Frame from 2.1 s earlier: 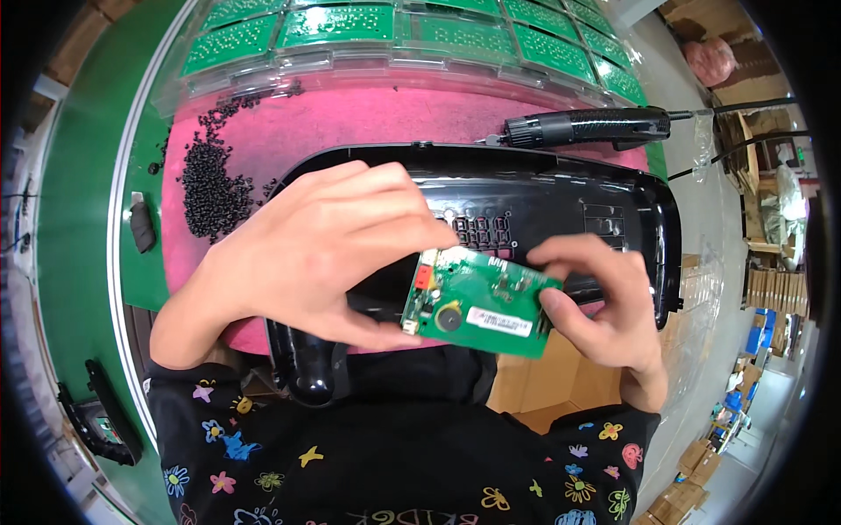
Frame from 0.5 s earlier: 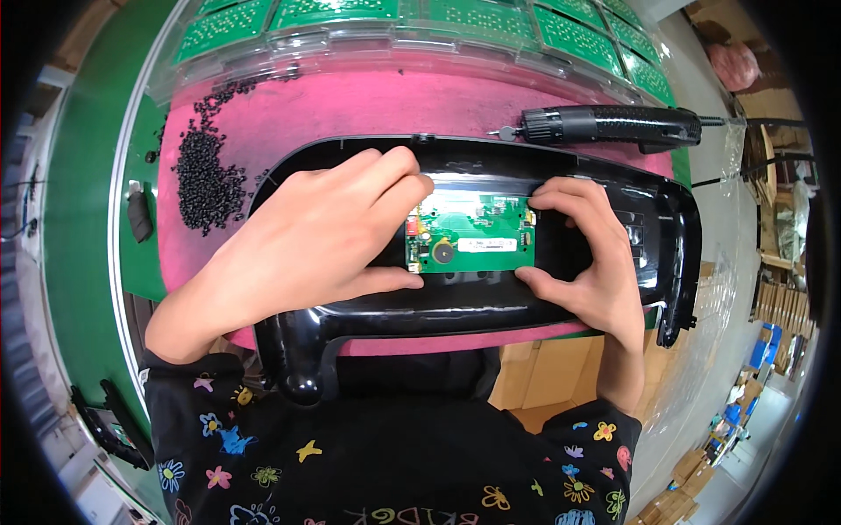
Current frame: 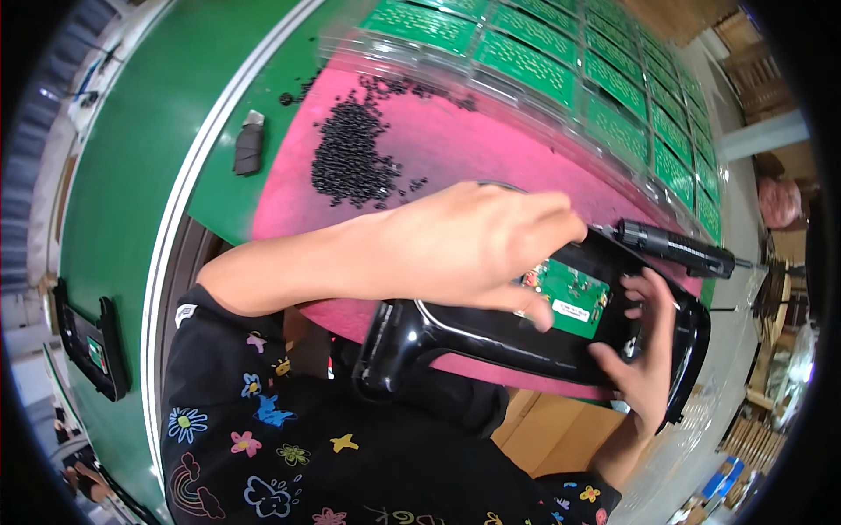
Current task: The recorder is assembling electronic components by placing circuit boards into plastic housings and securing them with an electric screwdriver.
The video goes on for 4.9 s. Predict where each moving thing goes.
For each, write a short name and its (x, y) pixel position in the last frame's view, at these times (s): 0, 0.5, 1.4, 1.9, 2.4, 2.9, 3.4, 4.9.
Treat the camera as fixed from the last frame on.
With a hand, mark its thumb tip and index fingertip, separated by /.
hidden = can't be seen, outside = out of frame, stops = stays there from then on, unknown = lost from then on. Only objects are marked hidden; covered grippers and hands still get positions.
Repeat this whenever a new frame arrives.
black electric screwdriver: (674, 248) (683, 245) (690, 311) (690, 374) (683, 374) (707, 354) (704, 341) (669, 375)
small bunch of black screws: hidden hidden hidden (594, 270) (582, 277) (624, 300) (618, 300) (573, 287)
left hand: (530, 312)/(563, 234) (359, 120)/(364, 91) (551, 243)/(575, 234) (545, 244)/(557, 242) (541, 276)/(551, 257) (516, 269)/(538, 263) (482, 261)/(531, 274) (540, 284)/(566, 255)
right hand: (595, 349)/(646, 271) (730, 255)/(737, 239) (766, 367)/(771, 311) (722, 488)/(762, 438) (695, 492)/(751, 424) (754, 384)/(761, 328) (734, 347)/(733, 305) (697, 496)/(737, 438)

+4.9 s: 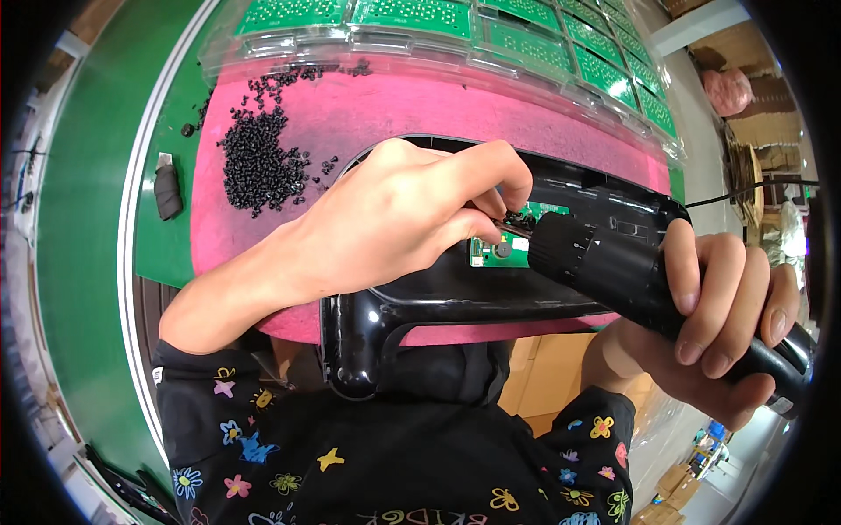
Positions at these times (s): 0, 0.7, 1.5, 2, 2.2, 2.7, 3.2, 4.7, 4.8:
black electric screwdriver: (664, 291) (657, 277) (641, 209) (660, 264) (660, 264) (658, 250) (636, 203) (662, 289) (667, 307)
small bunch of black screws: (520, 220) (511, 213) (489, 212) (512, 214) (507, 214) (508, 218) hidden hidden hidden
left hand: (488, 228)/(504, 188) (483, 208)/(495, 194) (471, 198)/(473, 181) (481, 227)/(483, 204) (482, 222)/(486, 197) (469, 192)/(477, 177) (473, 203)/(472, 184) (480, 228)/(487, 212) (488, 231)/(486, 215)
right hand: (737, 418)/(765, 342) (733, 403)/(755, 292) (674, 210)/(641, 143) (772, 342)/(773, 268) (766, 358)/(775, 269) (722, 306)/(706, 212) (658, 206)/(619, 140) (659, 383)/(660, 268) (651, 405)/(657, 296)

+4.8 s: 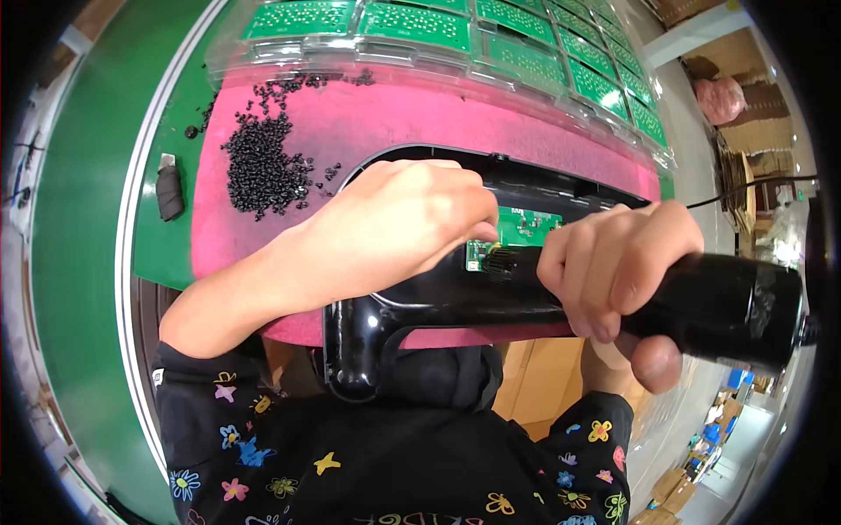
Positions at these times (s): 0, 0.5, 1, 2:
black electric screwdriver: (650, 295) (639, 285) (646, 296) (682, 270)
left hand: (481, 234)/(479, 219) (478, 231)/(463, 211) (463, 258)/(460, 233) (455, 261)/(475, 230)
right hand: (641, 387)/(641, 287) (611, 370)/(601, 261) (665, 344)/(651, 250) (716, 304)/(703, 244)

